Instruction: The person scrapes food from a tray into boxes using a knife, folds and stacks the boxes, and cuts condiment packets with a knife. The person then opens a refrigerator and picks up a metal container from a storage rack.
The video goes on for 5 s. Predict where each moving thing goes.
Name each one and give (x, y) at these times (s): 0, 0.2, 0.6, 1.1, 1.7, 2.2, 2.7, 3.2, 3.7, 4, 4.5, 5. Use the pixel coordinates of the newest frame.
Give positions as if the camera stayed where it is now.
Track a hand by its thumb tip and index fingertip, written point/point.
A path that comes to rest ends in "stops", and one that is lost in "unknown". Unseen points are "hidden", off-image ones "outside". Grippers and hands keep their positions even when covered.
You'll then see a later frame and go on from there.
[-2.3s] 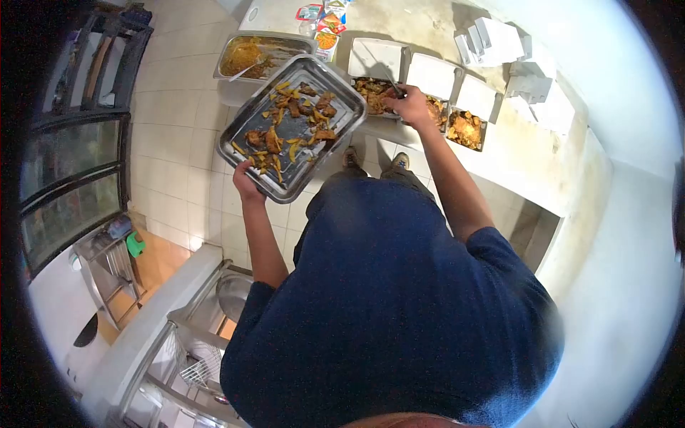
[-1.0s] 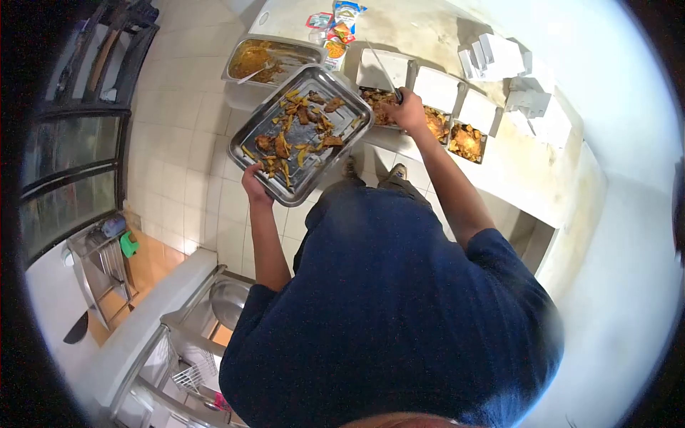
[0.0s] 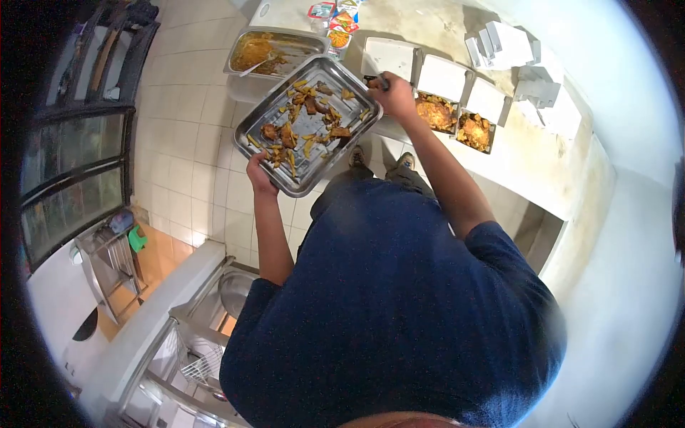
stainless steel tray: (307, 124) (311, 124) (318, 122) (309, 116) (375, 111) (397, 123) (375, 121) (375, 129) (363, 128) (396, 125) (393, 125) (337, 122)
black-handled kitchen knife: (368, 77) (313, 84) (310, 71) (439, 91) (343, 93) (485, 105) (421, 98) (477, 82) (427, 91) (351, 100) (348, 115) (448, 87)
fried potato and meat pieces: (304, 124) (300, 128) (307, 123) (305, 118) (372, 107) (397, 123) (372, 121) (373, 129) (362, 129) (394, 127) (395, 123) (334, 123)
left hand: (262, 152)/(270, 141) (267, 153)/(276, 142) (269, 150)/(278, 141) (264, 151)/(273, 138) (327, 141)/(337, 131) (352, 153)/(360, 142) (333, 153)/(340, 141) (331, 160)/(338, 149) (326, 164)/(332, 152) (357, 156)/(364, 147) (352, 154)/(361, 146) (304, 161)/(310, 149)
right hand: (369, 91)/(379, 87) (322, 112)/(335, 99) (327, 101)/(336, 91) (439, 121)/(445, 117) (360, 136)/(378, 115) (470, 128)/(478, 129) (427, 126)/(434, 113) (467, 118)/(478, 118) (422, 120)/(428, 114) (375, 134)/(384, 121) (376, 140)/(378, 127) (441, 122)/(449, 115)

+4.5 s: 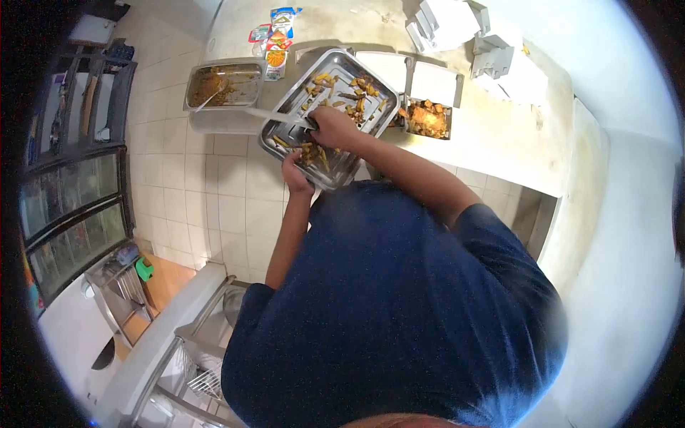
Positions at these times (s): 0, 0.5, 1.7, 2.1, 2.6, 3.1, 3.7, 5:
stainless steel tray: (331, 118) (281, 125) (284, 130) (338, 107) (375, 109) (400, 108) (379, 86) (381, 88)
black-handled kitchen knife: (284, 118) (384, 70) (346, 83) (335, 77) (372, 62) (337, 79) (447, 70) (400, 82)
fried potato and meat pieces: (332, 116) (279, 127) (282, 132) (336, 112) (373, 114) (404, 109) (384, 89) (380, 108)
left hand: (296, 152)/(304, 143) (257, 166)/(262, 154) (256, 172)/(263, 160) (294, 134)/(302, 127) (320, 112)/(335, 110) (329, 90)/(361, 92) (297, 82)/(330, 72) (308, 82)/(337, 75)
right hand: (313, 135)/(314, 123) (382, 105)/(390, 96) (346, 107)/(350, 98) (356, 99)/(360, 86) (380, 85)/(383, 73) (353, 108)/(356, 98) (460, 87)/(467, 89) (420, 98)/(424, 90)

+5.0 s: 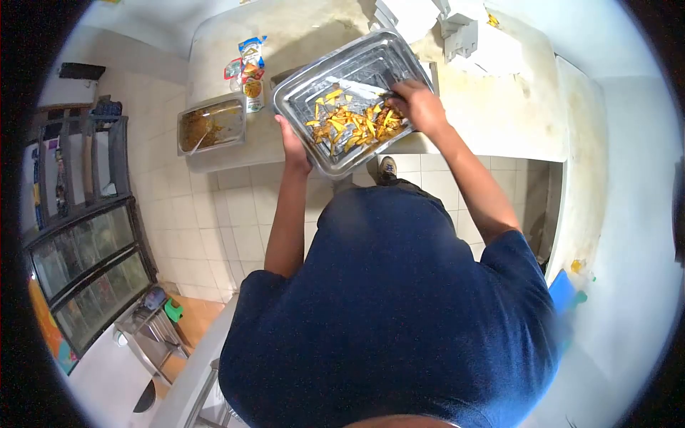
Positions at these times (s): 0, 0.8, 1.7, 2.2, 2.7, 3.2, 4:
stainless steel tray: (351, 102) (324, 100) (334, 107) (336, 104) (334, 101) (331, 101) (307, 106)
black-handled kitchen knife: (369, 90) (415, 104) (388, 125) (393, 114) (403, 101) (411, 104) (353, 118)
fried potato and meat pieces: (355, 122) (340, 128) (340, 138) (338, 138) (338, 135) (340, 134) (320, 138)
left hand: (276, 115)/(305, 99) (260, 137)/(280, 118) (283, 129)/(295, 120) (291, 129)/(300, 122) (293, 129)/(301, 123) (294, 130)/(302, 122) (270, 141)/(277, 131)
right hand: (394, 101)/(396, 91) (432, 118)/(439, 111) (408, 146)/(410, 137) (405, 135)/(403, 135) (413, 117)/(413, 121) (426, 124)/(426, 123) (376, 128)/(379, 127)

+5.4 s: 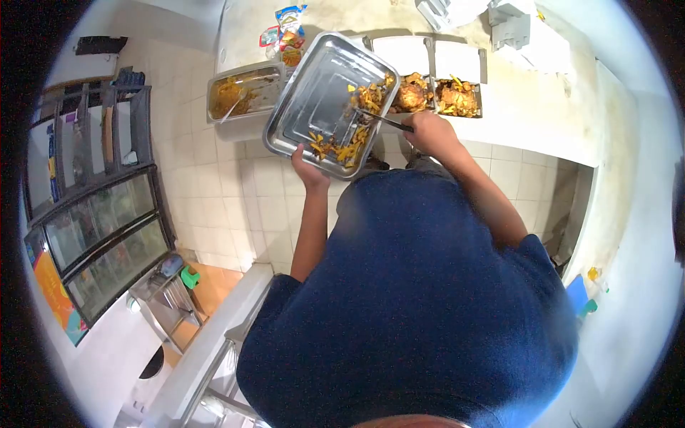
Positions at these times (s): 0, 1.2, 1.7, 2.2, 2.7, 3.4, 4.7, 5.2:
stainless steel tray: (331, 104) (339, 117) (336, 120) (305, 105) (286, 109) (298, 109) (274, 107) (273, 104)
black-handled kitchen knife: (382, 119) (416, 102) (412, 110) (330, 154) (332, 145) (361, 128) (339, 112) (318, 135)
fried potato and meat pieces: (353, 132) (355, 154) (352, 155) (335, 130) (322, 122) (338, 103) (313, 103) (312, 105)
left hand: (300, 145)/(304, 134) (303, 157)/(305, 145) (299, 159)/(301, 147) (282, 150)/(285, 138) (270, 157)/(271, 146) (275, 156)/(274, 144) (248, 140)/(251, 130) (245, 133)/(250, 124)
right hand: (411, 132)/(417, 129) (437, 120)/(437, 120) (426, 124)/(429, 120) (357, 158)/(353, 154) (360, 151)/(359, 143) (390, 127)/(387, 120) (370, 127)/(357, 114) (353, 139)/(336, 131)

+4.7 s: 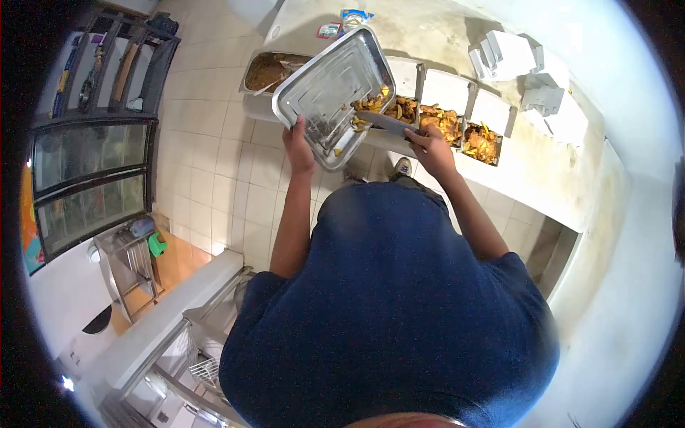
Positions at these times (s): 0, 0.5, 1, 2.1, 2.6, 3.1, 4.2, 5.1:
stainless steel tray: (334, 96) (335, 92) (334, 91) (348, 89) (345, 86) (348, 85) (336, 84) (300, 93)
black-handled kitchen knife: (390, 124) (369, 138) (398, 119) (412, 116) (419, 108) (415, 108) (412, 107) (408, 111)
fried potato and meat pieces: (368, 107) (369, 108) (371, 103) (391, 102) (392, 112) stops
left hand: (297, 118)/(301, 110) (298, 109)/(303, 103) (298, 107)/(301, 101) (320, 97)/(321, 93) (316, 101)/(317, 97) (317, 99)/(320, 94) (299, 99)/(307, 98) (263, 122)/(266, 115)
right hand: (414, 147)/(406, 132) (400, 152)/(387, 140) (423, 134)/(415, 123) (439, 133)/(428, 121) (435, 126)/(435, 114) (434, 125)/(431, 114) stops

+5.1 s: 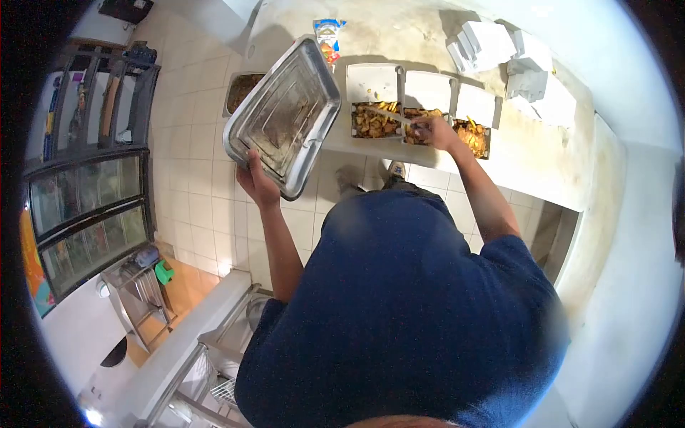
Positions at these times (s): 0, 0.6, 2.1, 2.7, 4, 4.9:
stainless steel tray: (283, 117) (285, 114) (287, 97) (420, 104) (515, 208) (550, 265)
black-handled kitchen knife: (394, 117) (397, 102) (472, 138) (477, 123) (497, 252) (538, 282)
left hand: (250, 152)/(252, 143) (257, 143)/(258, 134) (238, 137)/(241, 128) (374, 101)/(381, 100) (485, 199)/(488, 188) (541, 263)/(537, 259)
right hand: (419, 131)/(415, 120) (419, 122)/(416, 111) (476, 156)/(477, 155) (470, 150)/(479, 149) (475, 257)/(477, 252) (531, 276)/(532, 273)

